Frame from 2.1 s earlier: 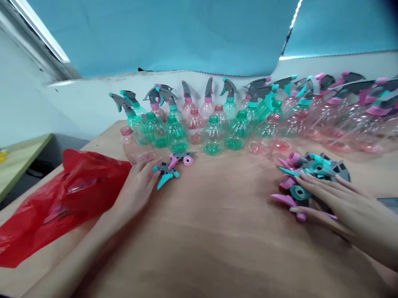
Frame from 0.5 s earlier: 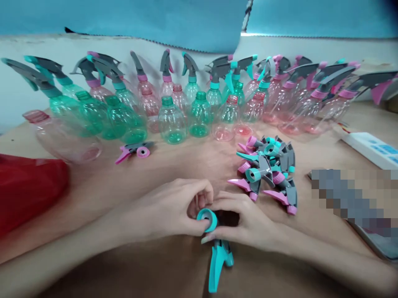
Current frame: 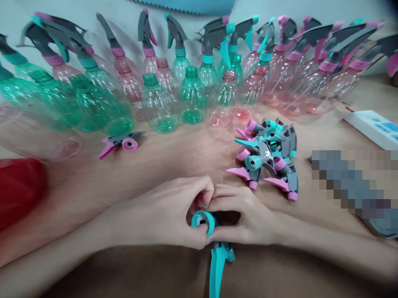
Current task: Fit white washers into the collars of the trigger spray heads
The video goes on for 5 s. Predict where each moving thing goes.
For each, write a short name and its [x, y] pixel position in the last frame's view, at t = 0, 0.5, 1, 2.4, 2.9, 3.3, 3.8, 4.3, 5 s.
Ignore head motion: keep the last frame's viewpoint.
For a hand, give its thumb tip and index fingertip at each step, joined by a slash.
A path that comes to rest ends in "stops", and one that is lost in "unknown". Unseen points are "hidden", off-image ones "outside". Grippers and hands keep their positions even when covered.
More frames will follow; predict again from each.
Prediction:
teal and grey trigger spray head: [218, 243] [213, 231] [215, 229] [216, 228] [216, 227] [217, 229] [216, 231] [220, 213] [263, 137]
pink and grey trigger spray head: [121, 144] [121, 144] [121, 144] [121, 144] [121, 144] [121, 144] [121, 144] [121, 144] [131, 148]
white washer: [202, 222] [206, 207] hidden [211, 210] [212, 209] [212, 205] [213, 201] [214, 197] hidden
left hand: [202, 229]/[201, 212] [194, 208]/[199, 204] [196, 214]/[192, 232] [205, 208]/[206, 212] [203, 205]/[204, 217] [202, 203]/[211, 218] [207, 211]/[195, 227] [198, 201]/[203, 208] [127, 150]/[132, 150]
right hand: [205, 244]/[199, 223] [205, 223]/[204, 206] [207, 217]/[202, 201] [207, 234]/[202, 203] [209, 230]/[204, 202] [210, 231]/[202, 202] [209, 235]/[202, 208] [215, 210]/[209, 193] [248, 149]/[244, 126]

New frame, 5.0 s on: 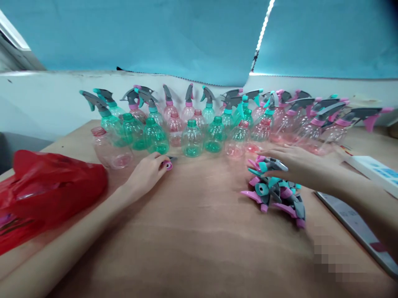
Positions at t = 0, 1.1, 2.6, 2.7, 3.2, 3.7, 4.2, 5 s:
teal and grey trigger spray head: [271, 166] [271, 174] stops
pink and grey trigger spray head: [167, 164] [227, 239] [222, 229] [222, 224] [223, 223] [222, 224] [223, 230] [227, 228]
white washer: [168, 166] hidden [212, 209] [207, 198] [206, 196] [222, 208] [223, 215] hidden
left hand: [172, 164]/[172, 165] [218, 231]/[220, 217] [208, 216]/[198, 221] [205, 204]/[197, 210] [206, 197]/[201, 203] [217, 213]/[207, 221] [219, 223]/[217, 222] [225, 235]/[227, 237]
right hand: [260, 173]/[256, 156] [216, 244]/[209, 225] [219, 228]/[214, 214] [221, 227]/[218, 209] [220, 228]/[225, 205] [219, 225]/[223, 208] [220, 229]/[222, 214] [226, 226]/[228, 213]

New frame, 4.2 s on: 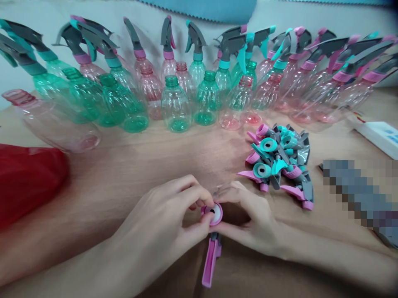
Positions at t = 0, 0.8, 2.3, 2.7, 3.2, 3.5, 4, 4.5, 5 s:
pink and grey trigger spray head: [214, 232] [220, 230] [245, 146] [232, 147] stops
pink and grey trigger spray head: [258, 177] [258, 177] [258, 177] [258, 177] [258, 163] [255, 178] [246, 207] [242, 240] [237, 263]
white washer: hidden hidden hidden hidden hidden hidden [238, 187] [238, 225] hidden
left hand: [210, 218]/[207, 216] [218, 236]/[219, 237] [246, 178]/[247, 159] [258, 168]/[259, 149] [250, 164]/[249, 164] [242, 177]/[244, 183] [236, 231]/[245, 229] [230, 220]/[241, 215] [222, 258]/[231, 256]
right hand: [211, 227]/[213, 209] [218, 222]/[221, 208] [272, 186]/[274, 157] [264, 178]/[268, 152] [267, 167]/[271, 143] [264, 166]/[275, 139] [235, 210]/[241, 196] [236, 249]/[230, 228] [227, 277]/[222, 250]

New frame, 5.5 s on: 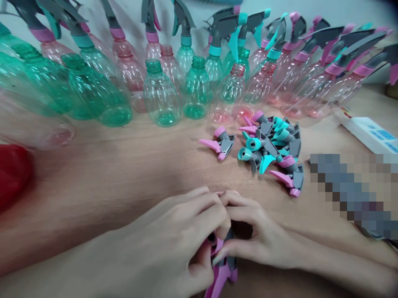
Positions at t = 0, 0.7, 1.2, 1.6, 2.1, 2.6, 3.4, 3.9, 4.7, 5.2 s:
pink and grey trigger spray head: [223, 260] [219, 246] [215, 247] [216, 248] [216, 251] [218, 251] [218, 252] [212, 241] [113, 159] [113, 160]
white washer: hidden hidden [214, 225] [217, 229] [219, 231] [215, 232] [214, 235] [213, 237] hidden hidden
left hand: [195, 245]/[218, 246] [209, 234]/[205, 243] [200, 221]/[196, 232] [201, 220]/[196, 233] [203, 229]/[204, 240] [204, 231]/[192, 248] [212, 230]/[205, 241] [222, 256]/[212, 234] [96, 171]/[90, 160] [97, 164]/[93, 153]
right hand: [213, 266]/[214, 243] [212, 246]/[207, 222] [215, 256]/[212, 227] [217, 253]/[213, 227] [216, 256]/[212, 230] [217, 258]/[211, 229] [217, 256]/[216, 228] [216, 260]/[214, 229] [235, 152]/[242, 139] [248, 154]/[252, 143]

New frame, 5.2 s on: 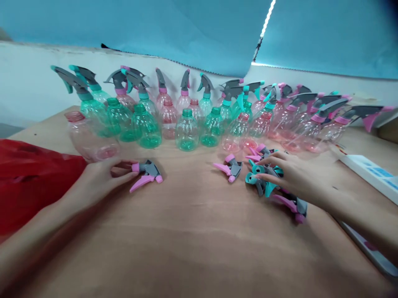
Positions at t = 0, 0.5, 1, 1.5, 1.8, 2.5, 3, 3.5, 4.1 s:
teal and grey trigger spray head: [266, 175] [266, 175] [269, 171] [255, 200] [244, 229] [241, 231] [242, 227] [244, 221] [242, 221]
white washer: hidden hidden hidden [248, 195] hidden hidden hidden [220, 197] [232, 214]
left hand: [142, 173]/[138, 165] [184, 190]/[192, 184] [251, 176]/[252, 173] [236, 192]/[241, 191] [228, 223]/[224, 212] [230, 231]/[226, 213] [217, 219]/[217, 224] [211, 202]/[208, 208] [225, 212]/[212, 220]
right hand: [256, 176]/[259, 168] [255, 179]/[257, 164] [259, 172]/[259, 164] [247, 208]/[248, 195] [228, 240]/[232, 217] [232, 242]/[231, 223] [232, 228]/[233, 217] [231, 227]/[240, 211] [234, 237]/[235, 209]

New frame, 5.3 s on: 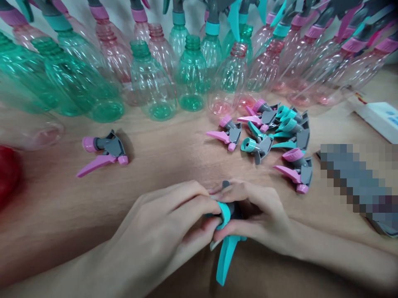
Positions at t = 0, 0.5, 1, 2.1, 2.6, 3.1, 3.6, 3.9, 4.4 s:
teal and grey trigger spray head: [229, 226] [229, 222] [217, 221] [108, 147] stops
pink and grey trigger spray head: [229, 133] [229, 133] [229, 133] [229, 133] [218, 137] [207, 186] [216, 235] [216, 240] [216, 235]
white washer: hidden hidden hidden hidden hidden [194, 174] [201, 217] hidden hidden
left hand: [209, 221]/[216, 219] [209, 218]/[210, 225] [208, 224]/[200, 200] [89, 147]/[88, 142] [133, 193]/[145, 178] [186, 179]/[187, 177] [201, 237]/[211, 213] [194, 231]/[213, 232] [196, 232]/[208, 225]
right hand: [219, 247]/[218, 211] [218, 244]/[220, 208] [200, 232]/[205, 203] [232, 136]/[241, 130] [210, 132]/[220, 135] [190, 193]/[190, 173] [197, 246]/[227, 216] [196, 263]/[217, 226] [195, 249]/[216, 222]

